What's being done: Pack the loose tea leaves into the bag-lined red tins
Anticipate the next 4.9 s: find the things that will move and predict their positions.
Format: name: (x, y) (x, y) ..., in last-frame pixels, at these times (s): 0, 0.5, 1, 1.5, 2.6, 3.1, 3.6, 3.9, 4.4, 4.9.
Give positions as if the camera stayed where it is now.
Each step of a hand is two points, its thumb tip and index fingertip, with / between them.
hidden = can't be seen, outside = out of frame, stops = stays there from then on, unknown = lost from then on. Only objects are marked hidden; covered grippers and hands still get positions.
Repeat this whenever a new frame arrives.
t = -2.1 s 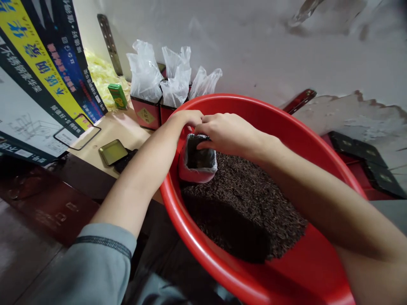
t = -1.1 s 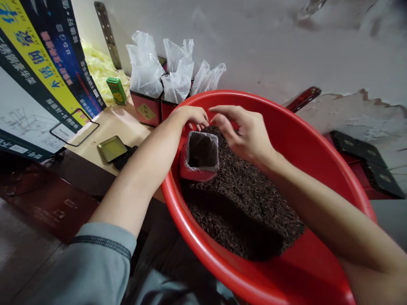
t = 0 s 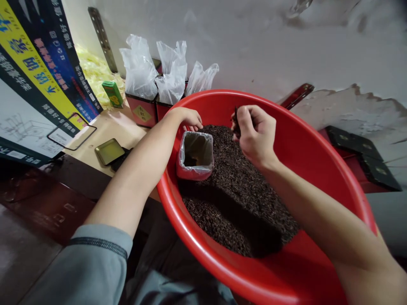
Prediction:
handful of dark tea leaves: (236, 124) (212, 124) (210, 131) hidden hidden hidden hidden hidden hidden hidden
right hand: (240, 108)/(228, 117) (178, 124)/(183, 120) (204, 105)/(190, 113) (221, 105)/(204, 128) (238, 137)/(232, 147) (219, 108)/(210, 124) (179, 132)/(185, 138) (176, 144)/(188, 147) (181, 139)/(186, 143) (178, 139)/(186, 143)

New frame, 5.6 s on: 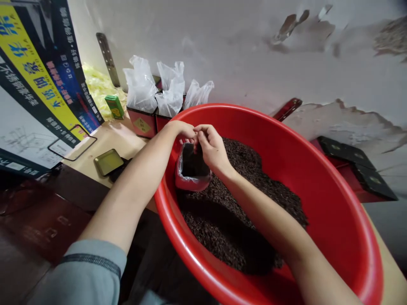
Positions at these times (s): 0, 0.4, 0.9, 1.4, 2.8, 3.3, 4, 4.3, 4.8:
handful of dark tea leaves: hidden hidden hidden hidden hidden hidden hidden (253, 187) (211, 132)
left hand: (195, 146)/(196, 146) (193, 146)/(195, 145) (198, 144)/(199, 142) (198, 146)/(198, 142) (198, 149)/(199, 148) (259, 165)/(258, 157) (243, 201)/(243, 189) (252, 192)/(255, 182) (219, 138)/(216, 128)
right hand: (197, 129)/(195, 131) (198, 134)/(201, 126) (210, 178)/(212, 164) (217, 169)/(217, 170) (209, 135)/(199, 135) (253, 189)/(247, 178) (262, 181)/(255, 170) (261, 183)/(254, 172) (252, 189)/(244, 177)

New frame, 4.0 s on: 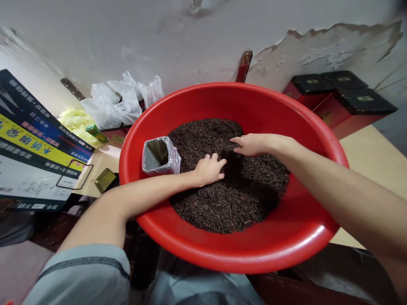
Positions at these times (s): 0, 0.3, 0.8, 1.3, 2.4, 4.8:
handful of dark tea leaves: hidden (224, 159) (156, 127) (154, 141) hidden hidden
left hand: (223, 175)/(223, 164) (223, 164)/(227, 153) (165, 129)/(160, 122) (162, 145)/(160, 140) (214, 208)/(220, 175) (159, 145)/(163, 139)
right hand: (234, 150)/(230, 142) (235, 152)/(230, 144) (227, 161)/(221, 153) (225, 163)/(220, 156) (224, 162)/(220, 153) (227, 147)/(228, 145)

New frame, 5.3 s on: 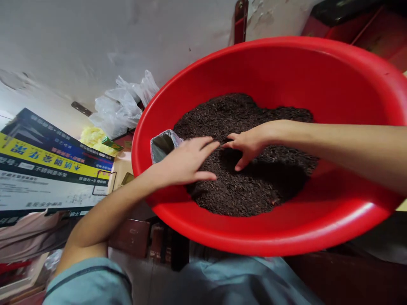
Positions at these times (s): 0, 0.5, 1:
left hand: (210, 179)/(217, 142) (225, 218)/(220, 176) (220, 202)/(222, 177)
right hand: (233, 174)/(220, 148) (256, 218)/(219, 184) (240, 197)/(222, 180)

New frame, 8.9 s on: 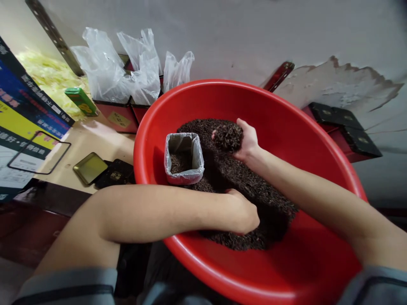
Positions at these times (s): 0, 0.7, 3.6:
left hand: (238, 229)/(240, 227) (241, 224)/(241, 224) (234, 221)/(236, 219)

